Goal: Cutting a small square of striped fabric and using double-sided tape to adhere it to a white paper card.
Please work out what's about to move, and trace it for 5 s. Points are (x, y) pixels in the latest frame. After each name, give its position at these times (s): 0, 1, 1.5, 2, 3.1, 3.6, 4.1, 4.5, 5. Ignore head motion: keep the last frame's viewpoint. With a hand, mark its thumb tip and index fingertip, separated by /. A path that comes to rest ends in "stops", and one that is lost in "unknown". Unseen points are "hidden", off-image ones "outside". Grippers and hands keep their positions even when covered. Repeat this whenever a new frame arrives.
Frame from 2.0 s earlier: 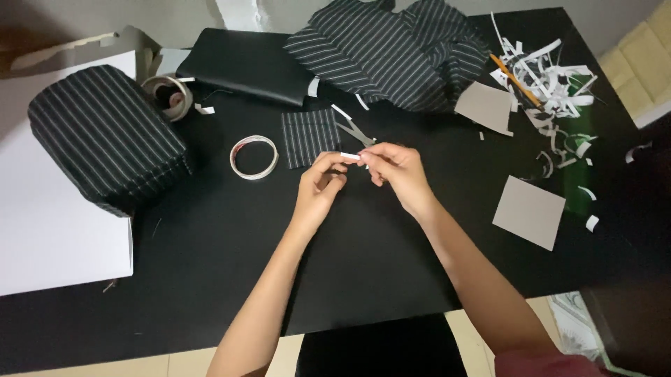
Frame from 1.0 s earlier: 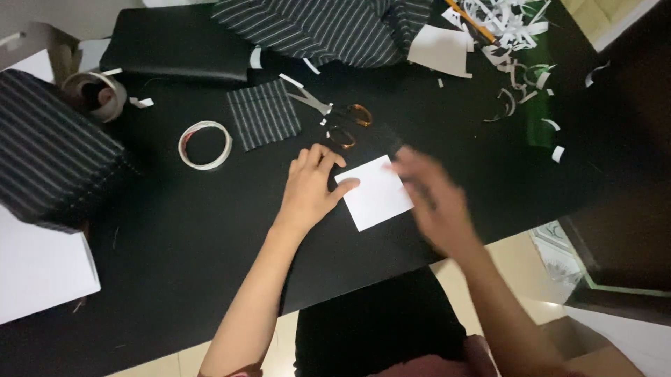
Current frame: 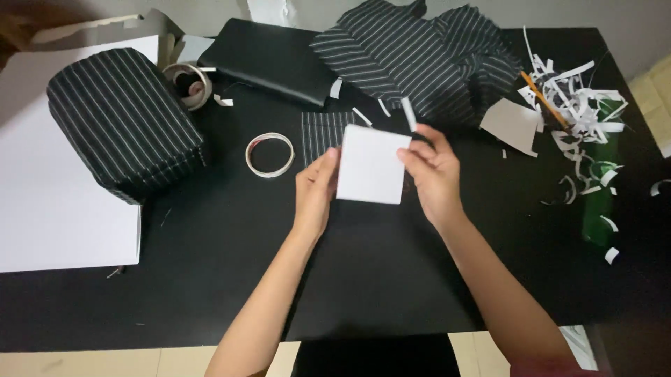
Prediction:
white square paper card: (373, 164) (379, 187) (378, 190) stops
narrow white tape strip: (409, 113) (372, 159) (368, 163) stops
left hand: (339, 148)/(350, 146) (357, 169)/(364, 164) stops
right hand: (402, 153)/(415, 129) (384, 169)/(384, 165) (382, 170)/(381, 170) stops

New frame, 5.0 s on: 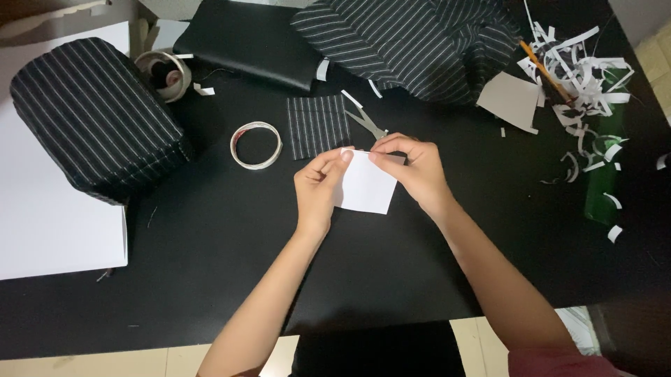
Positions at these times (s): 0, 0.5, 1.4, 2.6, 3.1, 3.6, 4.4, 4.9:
white square paper card: (366, 182) (367, 183) (367, 183) (369, 180) (372, 190) (280, 128) (299, 136) (318, 146)
narrow white tape strip: (352, 98) (352, 98) (352, 98) (352, 98) (352, 98) (352, 98) (365, 86) (375, 68)
left hand: (351, 156)/(352, 149) (351, 155)/(354, 149) (351, 156)/(353, 150) (351, 156)/(348, 149) (363, 161)/(360, 153) (235, 132)/(242, 130) (256, 129)/(263, 133) (293, 134)/(289, 133)
right hand: (372, 159)/(370, 156) (372, 162)/(370, 159) (376, 161)/(372, 160) (369, 155)/(368, 148) (365, 168)/(369, 162) (426, 111)/(427, 108) (356, 105)/(354, 105) (374, 99)/(387, 78)

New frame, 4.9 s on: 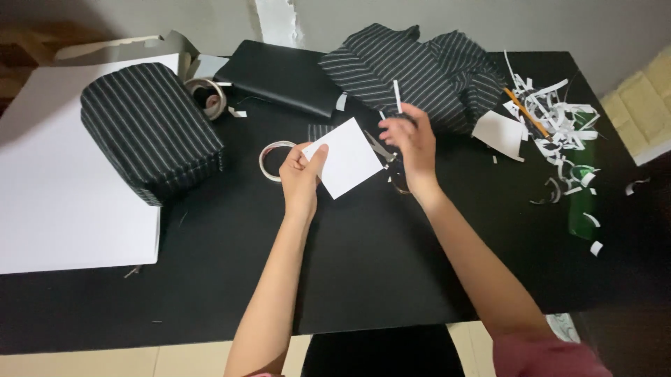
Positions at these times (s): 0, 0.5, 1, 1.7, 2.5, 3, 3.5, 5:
white square paper card: (343, 158) (372, 195) (372, 202) (372, 201) (368, 190) (370, 194) (368, 191) (377, 229)
narrow white tape strip: (397, 95) (387, 158) (389, 173) (388, 175) (384, 158) (387, 163) (385, 159) hidden
left hand: (324, 147)/(318, 147) (368, 182)/(365, 170) (377, 185)/(377, 174) (379, 183)/(377, 174) (370, 171)/(368, 164) (372, 174)/(371, 167) (369, 171)/(369, 166) (388, 192)/(386, 179)
right hand: (393, 121)/(402, 107) (397, 166)/(394, 164) (397, 181)/(396, 178) (396, 182)/(394, 178) (402, 159)/(401, 147) (395, 163)/(397, 162) (411, 152)/(409, 151) (386, 176)/(385, 173)

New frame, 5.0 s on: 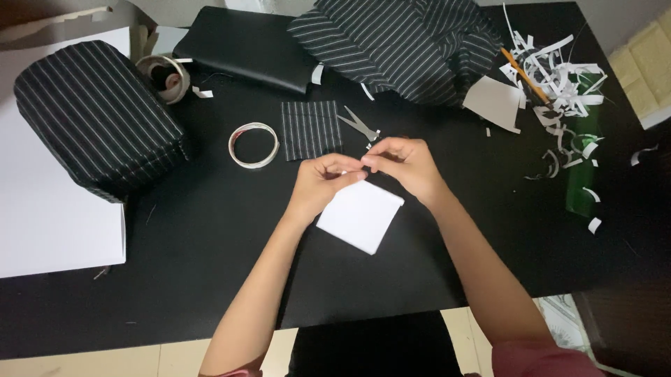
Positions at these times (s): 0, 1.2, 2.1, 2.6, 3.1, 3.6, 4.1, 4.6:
thin roll of double-sided tape: (254, 146) (328, 127) (346, 158) (290, 130) (259, 121) (295, 131) (309, 144) (310, 143)
orange and black scissors: (372, 136) (372, 136) (372, 136) (376, 137) (383, 133) (363, 155) (358, 173) (359, 172)
white tape strip: hidden hidden hidden (293, 111) (261, 103) (304, 114) (330, 122) (326, 121)
small white paper scrap: hidden hidden hidden (389, 141) (374, 141) stops
left hand: (367, 179)/(364, 164) (320, 152)/(318, 148) (347, 162)/(353, 155) (286, 131)/(294, 116) (255, 127)/(261, 110) (289, 134)/(300, 120) (309, 144)/(305, 112) (309, 144)/(306, 111)
right hand: (365, 160)/(363, 156) (362, 153)/(361, 129) (374, 145)/(369, 142) (392, 165)/(401, 149) (400, 158)/(405, 141) (359, 185)/(369, 184) (354, 195)/(371, 199) (353, 195)/(377, 205)

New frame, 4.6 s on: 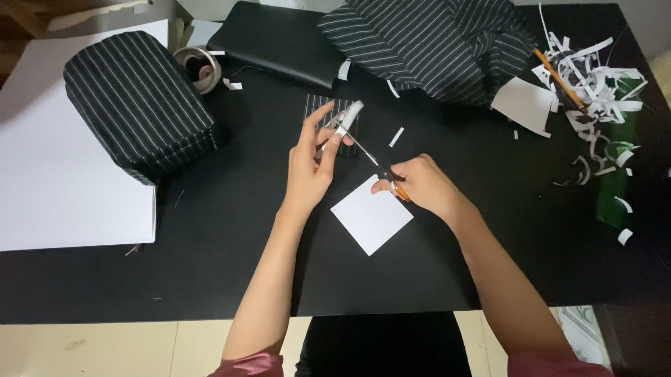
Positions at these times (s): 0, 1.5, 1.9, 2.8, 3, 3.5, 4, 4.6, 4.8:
thin roll of double-sided tape: (334, 135) (357, 123) (289, 132) stops
orange and black scissors: (380, 168) (429, 127) (444, 123) (410, 141) (416, 136) (381, 167) (377, 174) stops
white tape strip: (351, 114) (393, 136) (400, 129) (371, 154) (368, 150) (341, 132) (350, 137) (346, 135) (345, 135)
left hand: (333, 136)/(332, 104) (361, 155)/(369, 145) (318, 145)/(315, 131) (370, 162)/(370, 161) (367, 161)/(364, 160) (341, 136)/(344, 138) (350, 147)/(353, 143) stops
right hand: (372, 190)/(396, 201) (393, 149)/(403, 160) (409, 141)/(410, 152) (379, 157)/(384, 178) (383, 148)/(379, 168) (367, 181)/(374, 191) (366, 188)/(380, 200) stops

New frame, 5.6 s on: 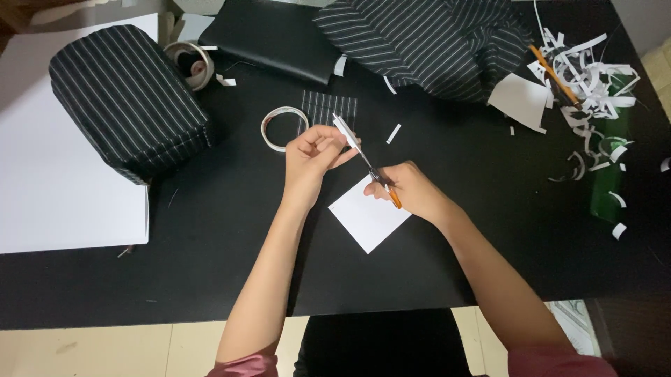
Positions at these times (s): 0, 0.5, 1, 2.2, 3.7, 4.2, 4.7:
white square paper card: (370, 213) (370, 213) (370, 213) (370, 213) (372, 212) (376, 208) (374, 167)
orange and black scissors: (373, 172) (374, 171) (374, 171) (402, 138) (401, 128) stops
white tape strip: (345, 131) (343, 131) (343, 132) (341, 131) (415, 109) (416, 104) (391, 124)
narrow white tape strip: hidden hidden (348, 130) (388, 99) (386, 107) stops
left hand: (347, 141)/(349, 137) (346, 143)/(349, 137) (347, 145)/(350, 138) (341, 135)/(345, 140) (376, 202)/(368, 164) (380, 199)/(372, 172) (368, 149)/(362, 138)
right hand: (367, 191)/(374, 199) (366, 190)/(380, 201) (366, 193)/(392, 207) (379, 158)/(400, 159) (423, 126)/(418, 119) (417, 133)/(420, 111) (394, 143)/(398, 127)

